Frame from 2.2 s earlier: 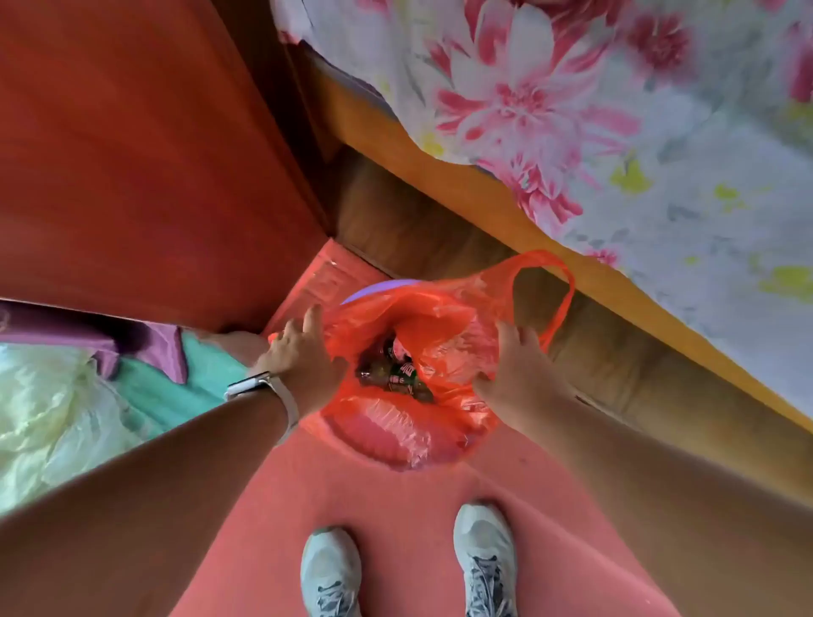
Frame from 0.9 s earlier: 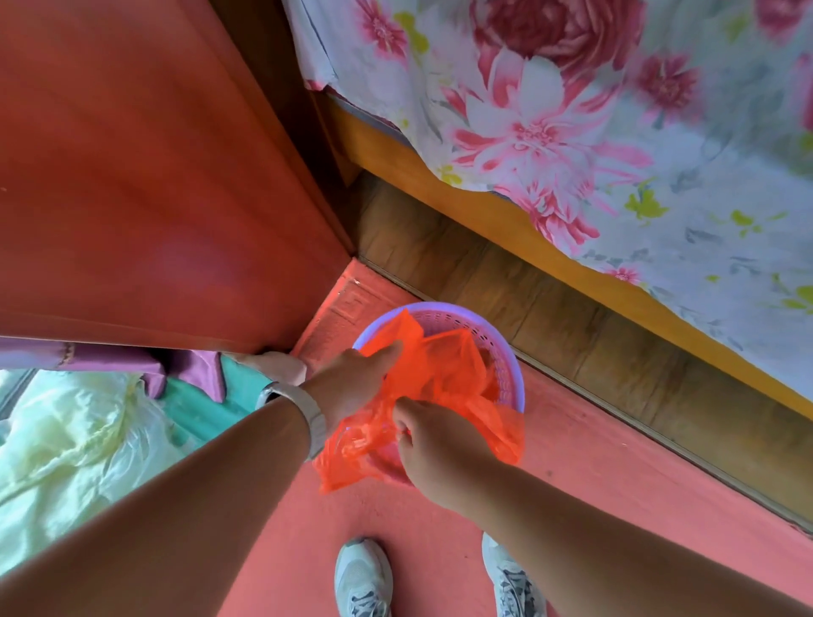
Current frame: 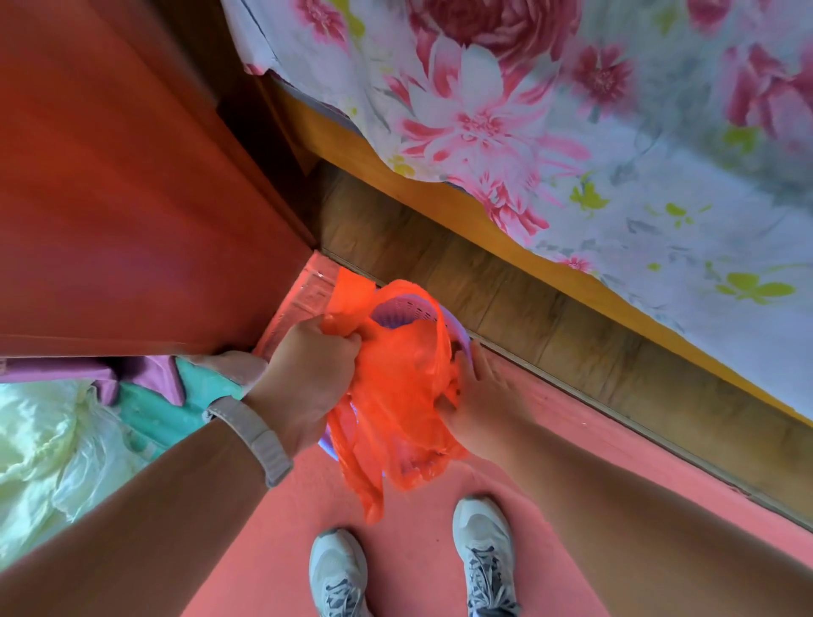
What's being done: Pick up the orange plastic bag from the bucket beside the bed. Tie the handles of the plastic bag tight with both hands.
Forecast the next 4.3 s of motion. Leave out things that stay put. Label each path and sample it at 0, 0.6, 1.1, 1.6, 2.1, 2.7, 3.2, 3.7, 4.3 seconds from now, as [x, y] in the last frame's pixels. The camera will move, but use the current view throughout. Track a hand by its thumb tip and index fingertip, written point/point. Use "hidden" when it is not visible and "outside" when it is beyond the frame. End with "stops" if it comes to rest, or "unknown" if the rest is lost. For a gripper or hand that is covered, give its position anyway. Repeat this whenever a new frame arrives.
left hand: [363, 332]/[372, 333] [327, 274]/[338, 278] unknown
right hand: [439, 393]/[460, 343] [435, 389]/[461, 346] [353, 318]/[407, 281] unknown

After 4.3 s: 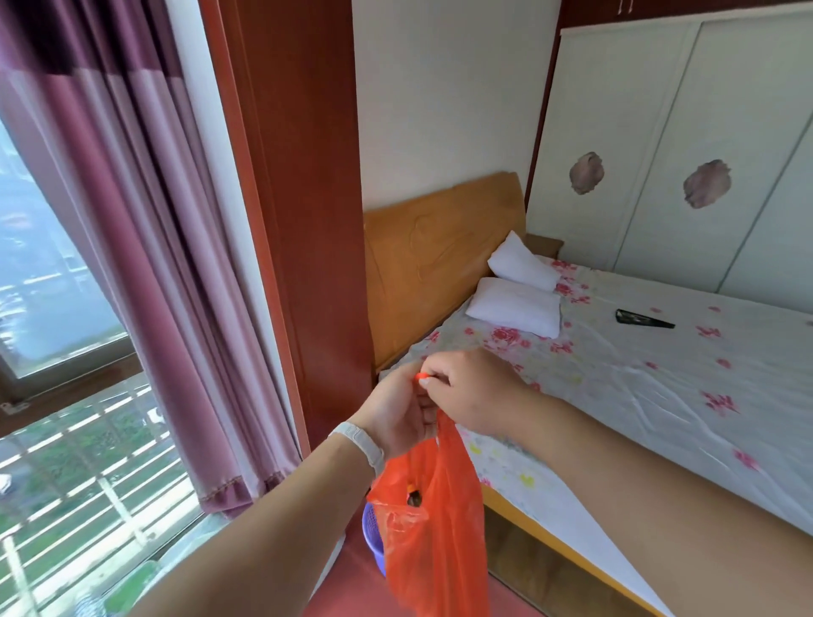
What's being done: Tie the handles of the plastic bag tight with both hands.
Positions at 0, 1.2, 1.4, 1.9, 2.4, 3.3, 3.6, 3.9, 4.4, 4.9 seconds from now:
orange plastic bag: [434, 524] [403, 484] [406, 484] [406, 474] [398, 504] [397, 484] [408, 468] [421, 470] [436, 464] [448, 496]
left hand: [434, 366]/[447, 388] [415, 386]/[438, 387] [418, 384]/[445, 389] [422, 347]/[436, 377] [392, 366]/[380, 381] [400, 338]/[404, 360] [404, 339]/[415, 349] [405, 342]/[409, 351] [398, 339]/[406, 343] [357, 402]/[356, 403]
right hand: [423, 374]/[431, 391] [427, 366]/[428, 376] [434, 335]/[434, 345] [384, 340]/[385, 347] [386, 405]/[381, 424] [399, 351]/[415, 374] [433, 315]/[440, 346] [441, 318]/[436, 337] [481, 332]/[473, 337] [544, 397]/[540, 398]

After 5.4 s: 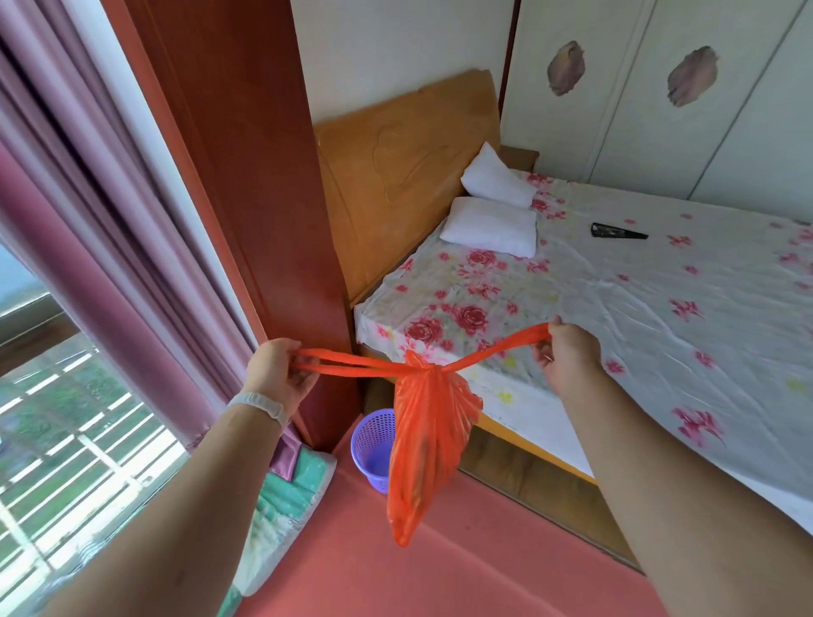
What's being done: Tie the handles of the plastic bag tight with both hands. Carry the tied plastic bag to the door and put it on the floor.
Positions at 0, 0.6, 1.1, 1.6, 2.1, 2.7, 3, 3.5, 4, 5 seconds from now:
orange plastic bag: [429, 435] [398, 449] [380, 502] [437, 473] [723, 482] outside outside outside outside outside
left hand: [302, 348]/[300, 351] [398, 291]/[413, 293] [419, 336]/[415, 357] [527, 269]/[532, 290] outside outside outside outside unknown
right hand: [552, 321]/[543, 331] [394, 279]/[407, 304] [413, 345]/[414, 362] [494, 378]/[488, 378] [781, 436]/[705, 444] outside outside outside outside outside

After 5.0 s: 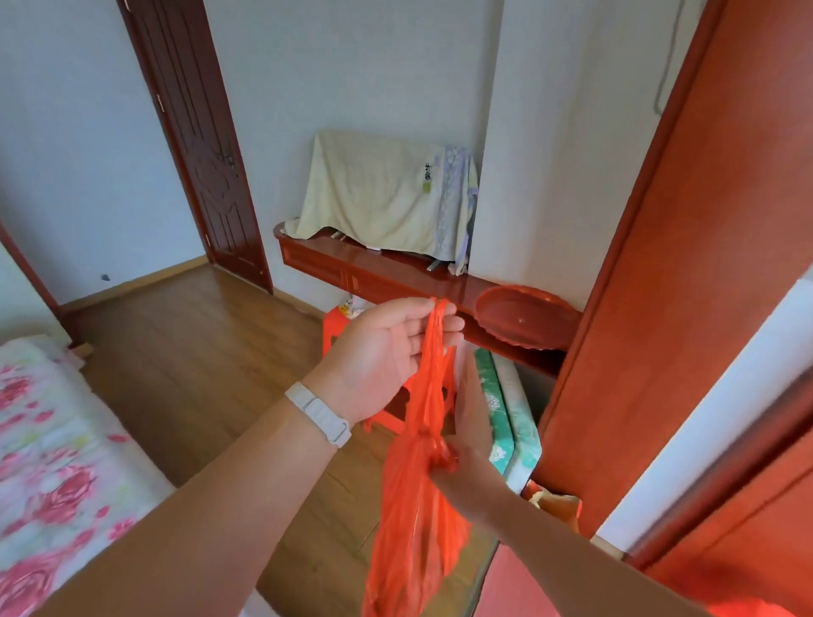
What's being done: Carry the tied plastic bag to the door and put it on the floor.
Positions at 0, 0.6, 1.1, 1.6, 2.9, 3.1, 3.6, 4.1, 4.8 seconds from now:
orange plastic bag: [417, 509] [362, 343] [349, 277] [270, 251] [173, 205] [172, 196] [163, 193] [153, 178] [181, 171]
left hand: [431, 306]/[455, 310] [363, 208]/[377, 215] [324, 163]/[336, 170] [247, 152]/[261, 159] [148, 135]/[159, 139] [151, 133]/[162, 139] [150, 138]/[162, 144] [150, 125]/[161, 130] [180, 131]/[189, 136]
right hand: [436, 470]/[427, 455] [366, 334]/[377, 310] [338, 284]/[338, 259] [272, 255]/[272, 234] [173, 211]/[173, 204] [173, 202]/[173, 197] [173, 199]/[178, 196] [169, 179]/[173, 177] [191, 180]/[197, 177]

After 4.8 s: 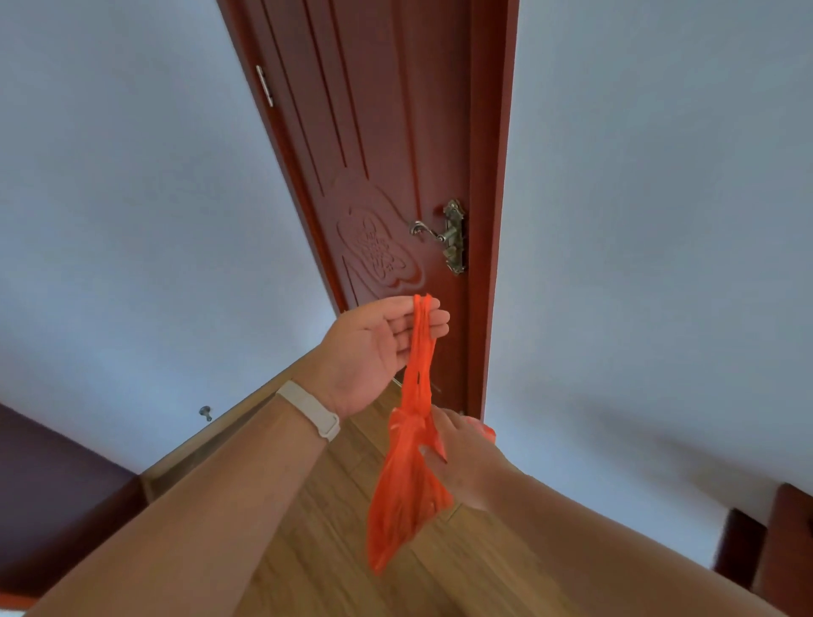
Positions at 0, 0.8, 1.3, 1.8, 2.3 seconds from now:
orange plastic bag: [413, 477] [427, 366] [471, 394] [489, 433] [493, 431]
left hand: [412, 306]/[442, 309] [455, 281]/[472, 292] [492, 352]/[499, 363] [502, 406]/[504, 415] [489, 405]/[494, 407]
right hand: [421, 443]/[428, 401] [452, 381]/[468, 364] [467, 415]/[480, 406] [479, 447]/[493, 438] [492, 443]/[503, 440]

